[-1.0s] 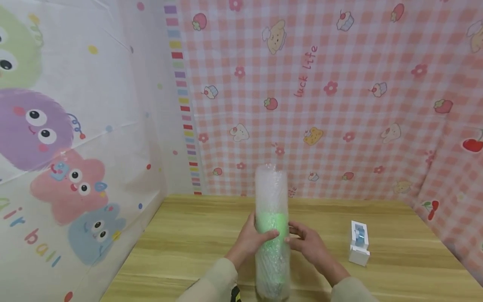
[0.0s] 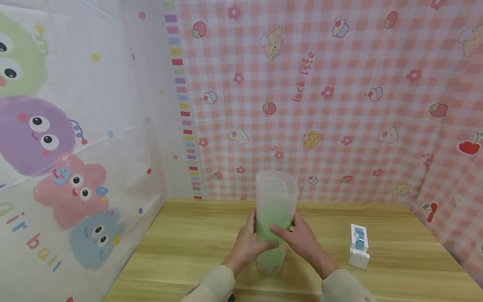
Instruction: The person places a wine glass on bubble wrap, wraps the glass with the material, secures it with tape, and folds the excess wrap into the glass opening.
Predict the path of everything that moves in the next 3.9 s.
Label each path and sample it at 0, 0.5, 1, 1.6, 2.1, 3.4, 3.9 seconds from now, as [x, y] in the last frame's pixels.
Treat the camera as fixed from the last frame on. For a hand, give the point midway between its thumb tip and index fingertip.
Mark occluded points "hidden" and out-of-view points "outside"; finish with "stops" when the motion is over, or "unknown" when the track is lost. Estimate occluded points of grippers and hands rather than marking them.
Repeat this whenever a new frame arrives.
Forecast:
left hand: [266, 219] [260, 201] [262, 212] [266, 205] [265, 206] [260, 217] unknown

